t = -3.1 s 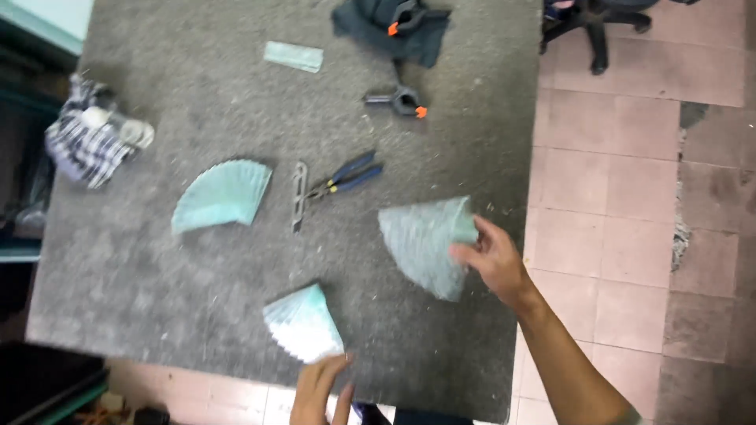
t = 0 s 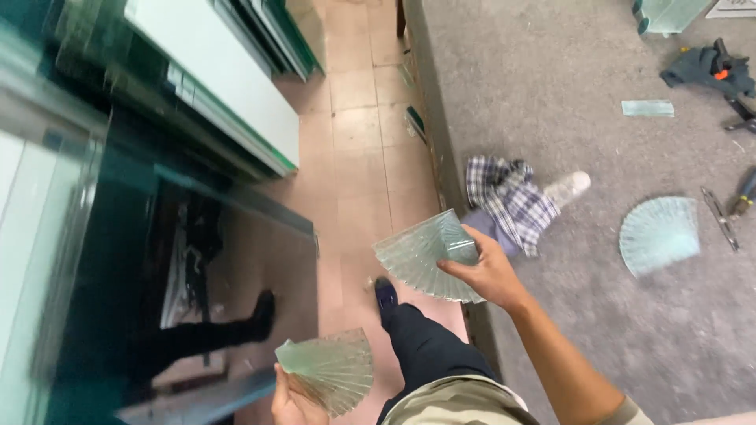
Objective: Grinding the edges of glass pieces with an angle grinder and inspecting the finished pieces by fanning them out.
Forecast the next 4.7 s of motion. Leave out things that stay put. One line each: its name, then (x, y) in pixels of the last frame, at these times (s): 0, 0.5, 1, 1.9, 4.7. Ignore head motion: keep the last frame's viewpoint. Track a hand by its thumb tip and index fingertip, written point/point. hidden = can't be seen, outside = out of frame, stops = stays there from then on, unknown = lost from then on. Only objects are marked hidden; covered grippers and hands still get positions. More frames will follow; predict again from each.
large fan of glass strips: (428, 256) (423, 191) (432, 96) outside (370, 23)
small fan of glass strips: (330, 369) (344, 245) (357, 139) (376, 34) (337, 46)
notched fan of bluish glass strips: (658, 234) (658, 234) (658, 234) (658, 234) (594, 75)
right hand: (443, 267)/(439, 234) (431, 196)/(438, 175) (440, 91)/(452, 90) outside/(448, 15) (604, 169)/(590, 186)

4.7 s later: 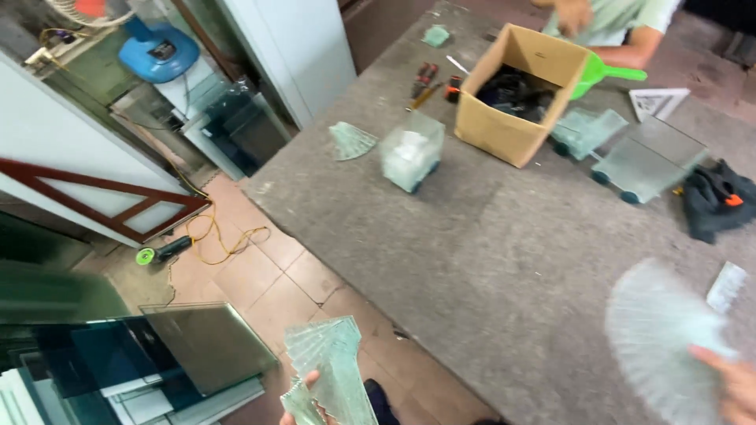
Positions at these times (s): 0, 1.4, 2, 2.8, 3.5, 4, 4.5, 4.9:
large fan of glass strips: (328, 357) (345, 198) (364, 170) (358, 192) (468, 254) (479, 293) (476, 315) (464, 302)
small fan of glass strips: (301, 405) (308, 199) (308, 176) (284, 136) (350, 199) (340, 197) (318, 182) (318, 182)
notched fan of bluish glass strips: (664, 336) (284, 63) (284, 63) (284, 63) (284, 63) (284, 63) (368, 151) (381, 173)
left hand: (288, 414)/(317, 376) (308, 203)/(330, 205) (322, 178)/(334, 176) (309, 153)/(317, 154) (358, 207)/(353, 201) (348, 197)/(353, 185) (394, 230)/(394, 220) (388, 231)/(399, 216)
right hand: (671, 345)/(666, 364) (382, 192)/(385, 192) (370, 173)/(385, 192) (360, 181)/(375, 193) (487, 261)/(479, 259) (501, 301)/(491, 297) (487, 326)/(485, 320) (480, 312)/(475, 306)

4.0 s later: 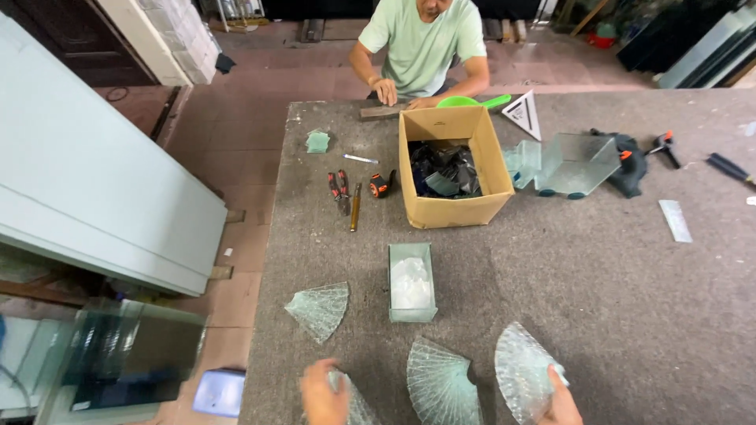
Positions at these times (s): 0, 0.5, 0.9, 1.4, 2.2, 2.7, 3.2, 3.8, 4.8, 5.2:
large fan of glass strips: (524, 372) (527, 389) (516, 389) (494, 363) (366, 422) outside outside outside outside outside
small fan of glass strips: (353, 401) (316, 406) (316, 406) (316, 406) (316, 406) (316, 406) (316, 406) (316, 406) hidden hidden
notched fan of bluish glass strips: (441, 382) (440, 385) (441, 385) (420, 396) outside outside hidden hidden hidden hidden
left hand: (344, 382)/(339, 365) (421, 381)/(403, 365) (425, 391)/(416, 363) (400, 390)/(394, 374) (349, 418)/(342, 376) outside outside outside outside outside
right hand: (552, 368)/(535, 366) (547, 393)/(536, 386) (539, 389)/(524, 383) (498, 376)/(509, 381) outside outside outside outside outside outside

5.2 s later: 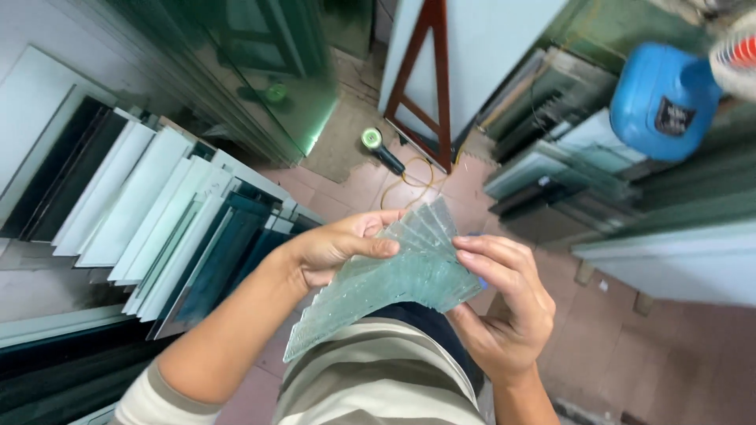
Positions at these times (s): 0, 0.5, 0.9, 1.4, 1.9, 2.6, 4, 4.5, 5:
large fan of glass strips: (392, 274) (421, 190) (381, 189) (245, 242) (235, 249) (238, 267) (233, 234) (279, 238) (289, 244)
left hand: (394, 254)/(425, 226) (402, 177)/(397, 129) (373, 195)/(318, 163) (246, 246)/(182, 241) (212, 251)/(202, 221) (224, 251)/(235, 206) (231, 287)/(181, 253) (269, 297)/(241, 252) (265, 283)/(249, 243)
right hand: (435, 294)/(461, 258) (465, 192)/(474, 137) (445, 178)/(425, 156) (297, 193)/(287, 197) (261, 194)/(273, 212) (285, 246)/(274, 262) (251, 234)/(242, 236) (309, 259)/(293, 259) (311, 242)/(292, 248)

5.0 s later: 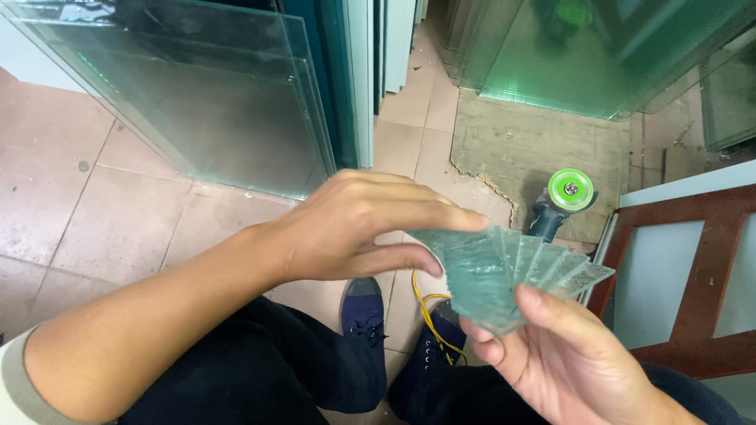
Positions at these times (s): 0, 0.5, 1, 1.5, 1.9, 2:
large fan of glass strips: (502, 272) (459, 243) (444, 274) (467, 276) (468, 253) (468, 254)
left hand: (435, 282)/(476, 225) (450, 212)/(413, 235) (448, 220)/(445, 253) (412, 277)/(454, 230) (425, 267)/(457, 251) (426, 268)/(459, 255)
right hand: (522, 294)/(478, 268) (569, 227)/(505, 290) (536, 253)/(541, 196) (482, 280)/(498, 272) (482, 314)/(486, 302) (482, 309)/(489, 304)

